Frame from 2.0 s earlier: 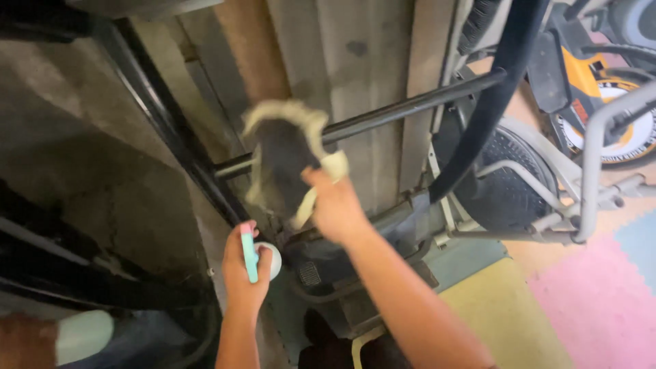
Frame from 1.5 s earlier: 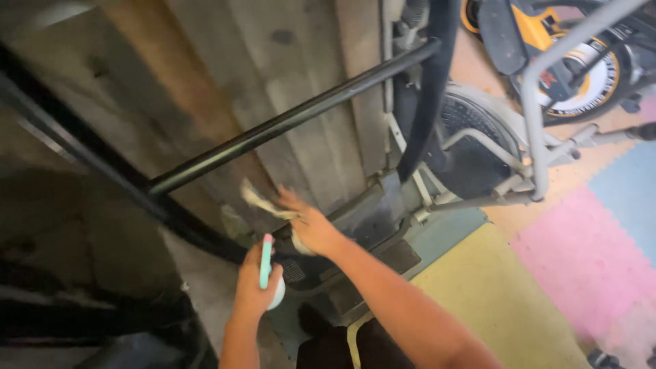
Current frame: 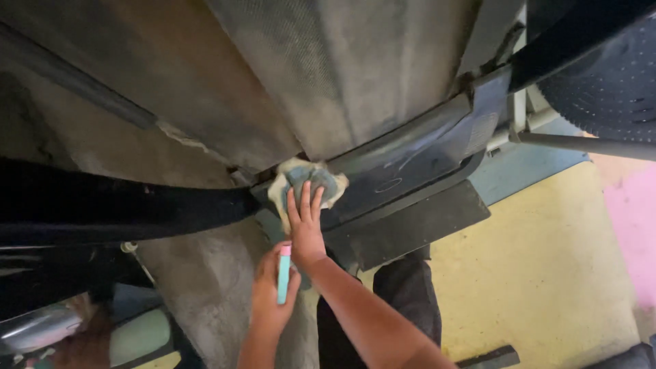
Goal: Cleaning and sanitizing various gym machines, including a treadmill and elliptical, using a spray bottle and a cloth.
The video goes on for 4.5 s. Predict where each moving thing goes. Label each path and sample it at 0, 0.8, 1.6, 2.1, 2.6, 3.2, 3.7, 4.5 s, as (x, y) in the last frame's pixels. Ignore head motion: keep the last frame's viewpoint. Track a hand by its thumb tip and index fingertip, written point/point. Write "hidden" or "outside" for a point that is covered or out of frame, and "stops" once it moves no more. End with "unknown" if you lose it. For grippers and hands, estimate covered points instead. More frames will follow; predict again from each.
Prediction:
spray bottle with teal and pink nozzle: (284, 277) (349, 252) (361, 241) (277, 296) (272, 299) (295, 300) (341, 279) (352, 279)
blue-gray cloth with cream edging: (305, 187) (414, 184) (475, 148) (273, 215) (377, 185) (354, 173) (410, 220) (445, 201)
left hand: (295, 272)/(286, 245) (356, 246)/(352, 223) (369, 236)/(368, 214) (286, 291)/(276, 268) (277, 295)/(267, 273) (313, 296)/(312, 271) (365, 282)/(366, 267) (362, 282)/(363, 259)
right hand: (296, 224)/(293, 189) (397, 181)/(387, 182) (472, 143)/(453, 145) (302, 187)/(289, 202) (359, 197)/(361, 176) (394, 160)/(363, 156) (425, 249)/(421, 238) (427, 219)/(429, 199)

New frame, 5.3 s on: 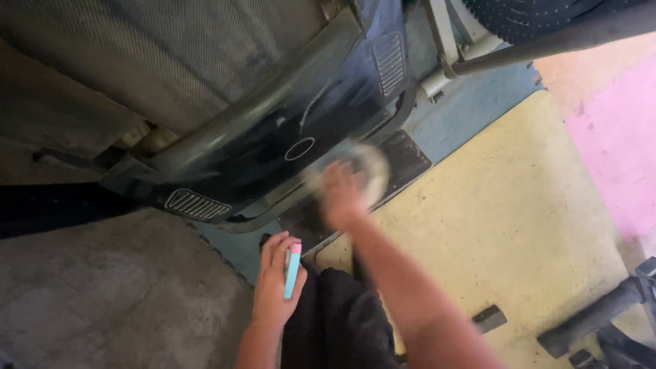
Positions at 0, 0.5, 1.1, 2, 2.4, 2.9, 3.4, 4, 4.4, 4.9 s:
spray bottle with teal and pink nozzle: (290, 273) (291, 268) (289, 275) (274, 306) (292, 354) outside outside hidden hidden hidden
blue-gray cloth with cream edging: (354, 172) (424, 151) (321, 234) (307, 240) (348, 309) outside outside (548, 48) hidden outside
plain light-gray elliptical handlebar: (580, 43) (580, 43) (580, 43) (580, 43) (580, 43) (580, 43) (580, 43) (580, 43) outside outside
left hand: (299, 267)/(294, 240) (300, 265)/(296, 241) (311, 274)/(314, 250) (292, 312)/(300, 279) (316, 363)/(324, 317) outside outside unknown
right hand: (328, 198)/(331, 170) (415, 184)/(408, 157) (345, 216)/(326, 214) (338, 246)/(310, 242) (375, 312)/(349, 301) outside outside (595, 34)/(492, 51) unknown

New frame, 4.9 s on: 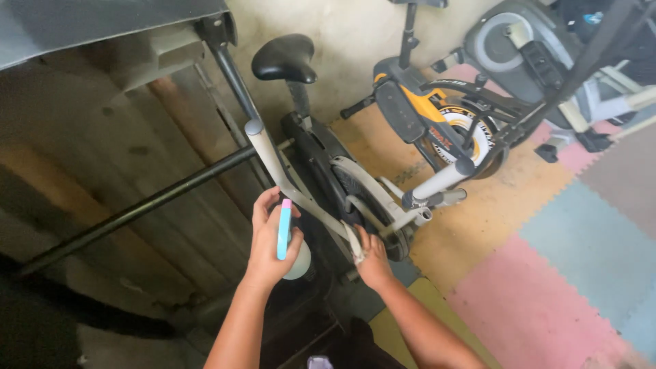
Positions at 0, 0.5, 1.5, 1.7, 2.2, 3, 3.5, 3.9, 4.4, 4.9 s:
spray bottle with teal and pink nozzle: (290, 246) (240, 216) (260, 209) (269, 207) (267, 183) (269, 186) (256, 202) (252, 236) (257, 281) (363, 277)
blue-gray cloth with cream edging: (355, 244) (294, 203) (284, 152) (307, 182) (346, 233) (349, 241) (367, 248) (369, 262) (406, 248) (453, 206)
plain light-gray elliptical handlebar: (290, 192) (266, 187) (268, 164) (253, 147) (283, 202) (289, 197) (278, 212) (273, 243) (269, 305) (247, 246)
gray elliptical handlebar with black tape: (415, 197) (415, 197) (415, 197) (415, 197) (415, 197) (415, 197) (415, 197) (415, 197) (415, 197) (456, 225)
left hand: (294, 230)/(295, 209) (251, 194)/(255, 167) (270, 180)/(271, 159) (285, 179)/(286, 162) (275, 163)/(274, 145) (277, 158)/(277, 144) (259, 169)/(257, 154) (255, 199)/(246, 182) (261, 249)/(251, 229) (371, 251)/(367, 228)
right hand: (353, 248)/(357, 219) (289, 197)/(296, 168) (252, 171)/(253, 158) (262, 188)/(262, 163) (342, 242)/(349, 224) (354, 253)/(352, 229) (362, 258)/(377, 239) (365, 272)/(377, 243) (395, 247)/(411, 238) (442, 202)/(446, 190)

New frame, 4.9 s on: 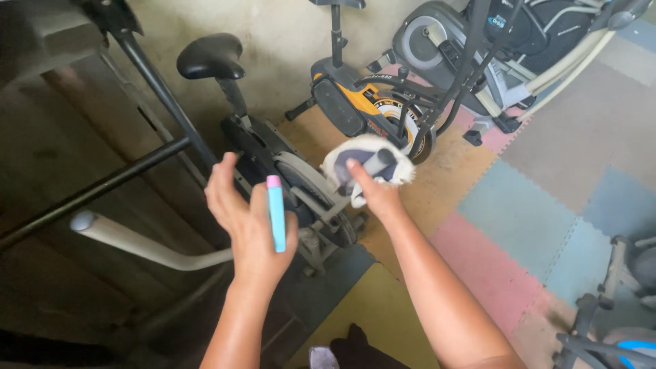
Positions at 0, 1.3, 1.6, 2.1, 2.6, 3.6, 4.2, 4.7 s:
spray bottle with teal and pink nozzle: (276, 236) (425, 207) (420, 200) (420, 191) (410, 191) (391, 192) (428, 190) (408, 204)
blue-gray cloth with cream edging: (367, 167) (525, 201) (547, 173) (521, 87) (490, 99) (466, 84) (451, 112) (450, 111)
gray elliptical handlebar with black tape: (359, 176) (487, 198) (499, 176) (479, 118) (456, 118) (440, 108) (452, 91) (456, 107)
left hand: (281, 211)/(271, 189) (436, 205)/(445, 187) (432, 196)/(438, 183) (428, 185)/(424, 164) (419, 184)/(411, 163) (409, 182)/(402, 162) (425, 179)/(412, 166) (421, 186)/(405, 172)
right hand: (355, 165)/(360, 154) (519, 191)/(537, 196) (539, 163)/(555, 165) (512, 83)/(517, 83) (478, 87)/(502, 80) (456, 79)/(463, 68) (466, 113)/(452, 96) (443, 127)/(430, 115)

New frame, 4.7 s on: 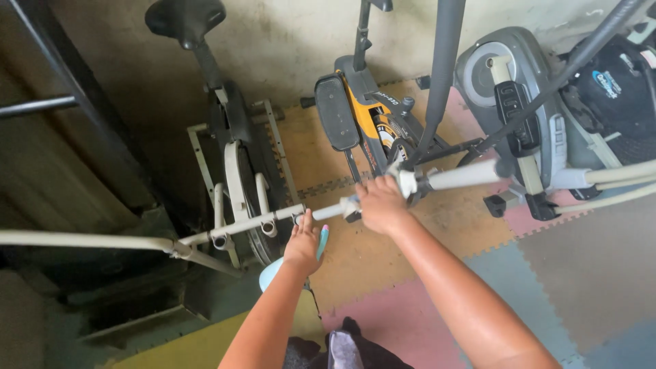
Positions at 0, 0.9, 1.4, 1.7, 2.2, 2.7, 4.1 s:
spray bottle with teal and pink nozzle: (292, 264) (301, 260) (264, 284) (249, 278) (272, 252) (344, 245) (343, 239)
blue-gray cloth with cream edging: (384, 191) (368, 209) (306, 217) (304, 220) (338, 225) (472, 242) (413, 200)
gray elliptical handlebar with black tape: (400, 189) (404, 208) (397, 208) (408, 217) (407, 213) (405, 209) (391, 190)
left hand: (320, 254)/(315, 228) (312, 252)/(311, 223) (269, 276)/(264, 256) (257, 276)/(255, 252) (281, 255)/(289, 233) (358, 246)/(371, 226) (360, 231)/(373, 205)
right hand: (364, 205)/(361, 183) (380, 243)/(349, 225) (300, 234)/(285, 217) (289, 227)/(288, 220) (346, 250)/(329, 236) (478, 250)/(493, 239) (392, 204)/(435, 192)

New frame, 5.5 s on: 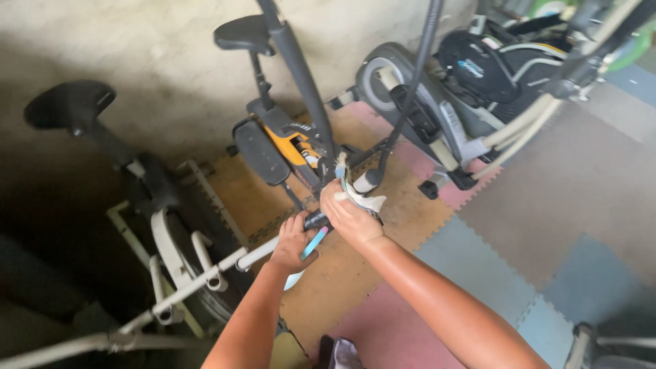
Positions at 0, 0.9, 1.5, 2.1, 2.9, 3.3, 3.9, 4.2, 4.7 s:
spray bottle with teal and pink nozzle: (303, 260) (230, 352) (191, 357) (158, 324) (149, 301) (155, 310) (161, 307) (156, 312) (151, 309)
blue-gray cloth with cream edging: (357, 193) (250, 298) (240, 295) (220, 253) (221, 243) (226, 252) (239, 274) (198, 259) (176, 229)
left hand: (315, 256)/(320, 238) (243, 337)/(239, 322) (205, 347)/(203, 323) (163, 320)/(159, 299) (155, 304)/(144, 287) (164, 302)/(154, 287) (172, 299)/(156, 282) (166, 302)/(151, 285) (158, 303)/(153, 289)
right hand: (337, 206)/(333, 187) (256, 288)/(246, 297) (244, 282)/(238, 284) (223, 275)/(219, 256) (226, 249)/(222, 246) (237, 271)/(225, 263) (239, 276)/(237, 272) (207, 275)/(193, 262) (184, 245)/(169, 235)

